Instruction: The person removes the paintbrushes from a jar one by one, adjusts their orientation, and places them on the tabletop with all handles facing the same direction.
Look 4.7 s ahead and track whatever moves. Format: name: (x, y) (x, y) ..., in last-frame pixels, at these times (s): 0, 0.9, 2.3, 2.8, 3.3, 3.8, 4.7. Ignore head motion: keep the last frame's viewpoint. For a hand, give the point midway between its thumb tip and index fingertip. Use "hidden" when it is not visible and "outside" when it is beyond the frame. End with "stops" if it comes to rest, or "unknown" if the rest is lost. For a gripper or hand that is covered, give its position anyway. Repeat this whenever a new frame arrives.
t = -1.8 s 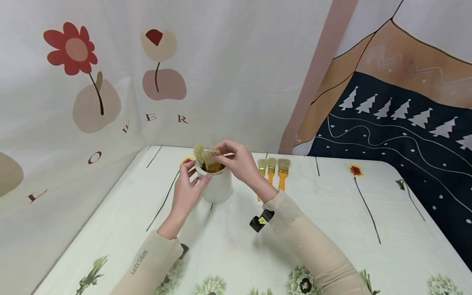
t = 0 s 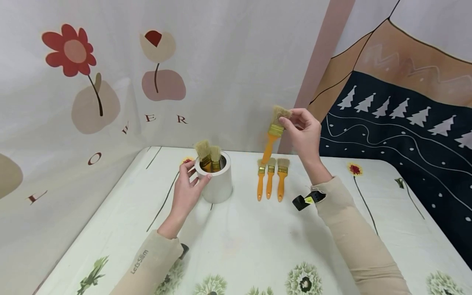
wide orange-handled paintbrush: (274, 134) (298, 156) (296, 176) stops
right hand: (278, 115) (297, 139) (294, 160) (295, 156) (289, 149) (271, 142) (230, 141)

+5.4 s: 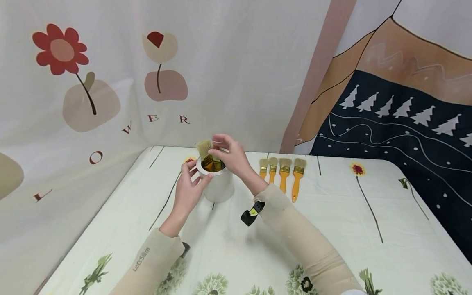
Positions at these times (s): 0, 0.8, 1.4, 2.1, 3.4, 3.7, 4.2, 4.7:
widest orange-handled paintbrush: (208, 160) (208, 164) (215, 153) (238, 130) (309, 147) (313, 157) (313, 168) (313, 175)
right hand: (204, 143) (197, 156) (209, 136) (240, 107) (311, 127) (315, 138) (314, 151) (314, 160)

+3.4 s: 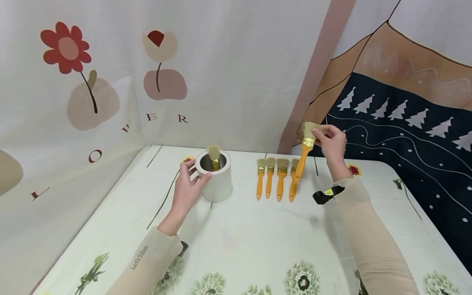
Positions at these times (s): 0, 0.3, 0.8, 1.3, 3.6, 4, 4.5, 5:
widest orange-handled paintbrush: (307, 147) (310, 157) (310, 168) (310, 175) (309, 179) stops
right hand: (308, 128) (312, 139) (311, 151) (312, 160) (240, 142) (220, 145) (209, 151) (213, 140)

